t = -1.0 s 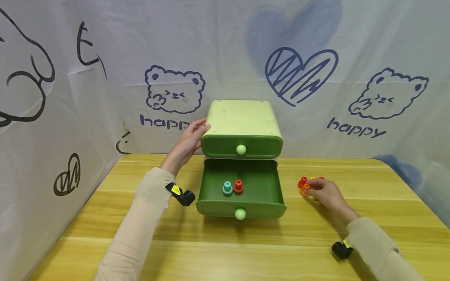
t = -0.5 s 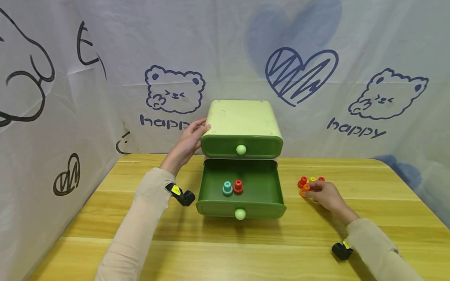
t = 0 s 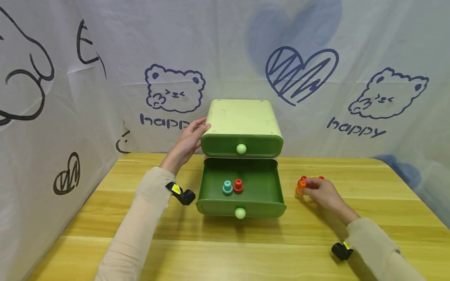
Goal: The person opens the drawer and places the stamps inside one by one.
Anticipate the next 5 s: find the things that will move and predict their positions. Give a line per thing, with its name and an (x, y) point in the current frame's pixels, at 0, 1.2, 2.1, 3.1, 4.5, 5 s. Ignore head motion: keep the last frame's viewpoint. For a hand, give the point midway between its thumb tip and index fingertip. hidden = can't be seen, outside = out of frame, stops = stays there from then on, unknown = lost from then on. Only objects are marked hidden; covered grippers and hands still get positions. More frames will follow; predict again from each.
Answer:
orange stamp: (300, 187) (289, 174) (276, 172) (256, 185) (244, 185) (247, 185)
right hand: (295, 185) (285, 173) (272, 171) (255, 184) (244, 183) (245, 177)

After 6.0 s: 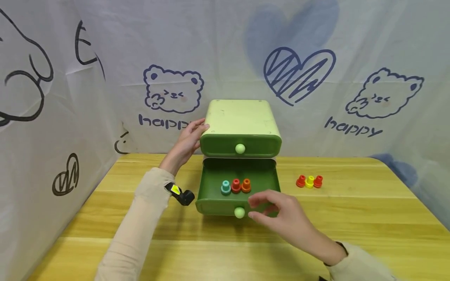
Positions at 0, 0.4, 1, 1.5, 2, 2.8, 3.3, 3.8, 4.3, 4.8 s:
green drawer with round knob: (240, 194) (240, 194) (239, 195) (239, 192) (242, 183) (240, 171) (239, 167) stops
right hand: (246, 205) (244, 214) (238, 214) (238, 210) (240, 196) (237, 178) (237, 174) (237, 171) stops

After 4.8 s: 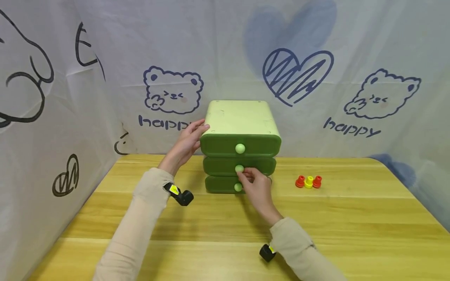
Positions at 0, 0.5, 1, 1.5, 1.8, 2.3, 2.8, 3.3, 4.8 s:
green drawer with round knob: (236, 184) (238, 184) (237, 184) (237, 186) (237, 188) (238, 192) (239, 195) (240, 200) (239, 211)
right hand: (238, 170) (236, 188) (234, 190) (234, 192) (234, 196) (234, 200) (235, 207) (237, 215) (235, 239)

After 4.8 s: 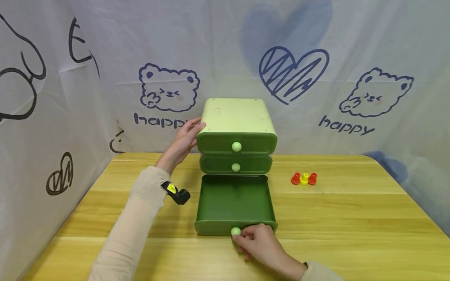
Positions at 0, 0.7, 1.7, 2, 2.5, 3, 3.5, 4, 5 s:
red stamp: (313, 179) (313, 179) (313, 179) (312, 179) (314, 179) (315, 168) (296, 167) (275, 176) (238, 194)
right hand: (231, 236) (263, 195) (309, 171) (307, 172) (305, 176) (306, 167) (287, 167) (269, 177) (235, 195)

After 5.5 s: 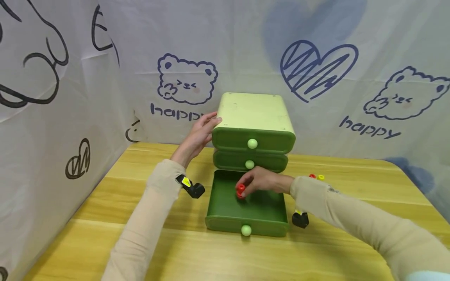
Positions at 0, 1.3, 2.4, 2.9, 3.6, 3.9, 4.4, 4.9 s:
right hand: (237, 190) (236, 196) (274, 171) (304, 169) (314, 174) stops

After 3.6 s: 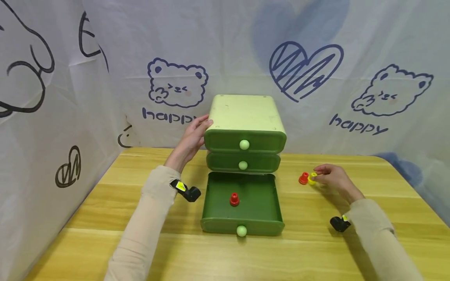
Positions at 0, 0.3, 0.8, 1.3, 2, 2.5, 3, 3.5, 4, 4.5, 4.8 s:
yellow stamp: (312, 179) (312, 179) (311, 179) (312, 178) (306, 171) (293, 175) (283, 180) (271, 187) (260, 192) (250, 198) (246, 199)
right hand: (306, 172) (305, 173) (304, 175) (304, 175) (300, 169) (287, 174) (277, 179) (268, 185) (258, 191) (248, 194) (244, 196)

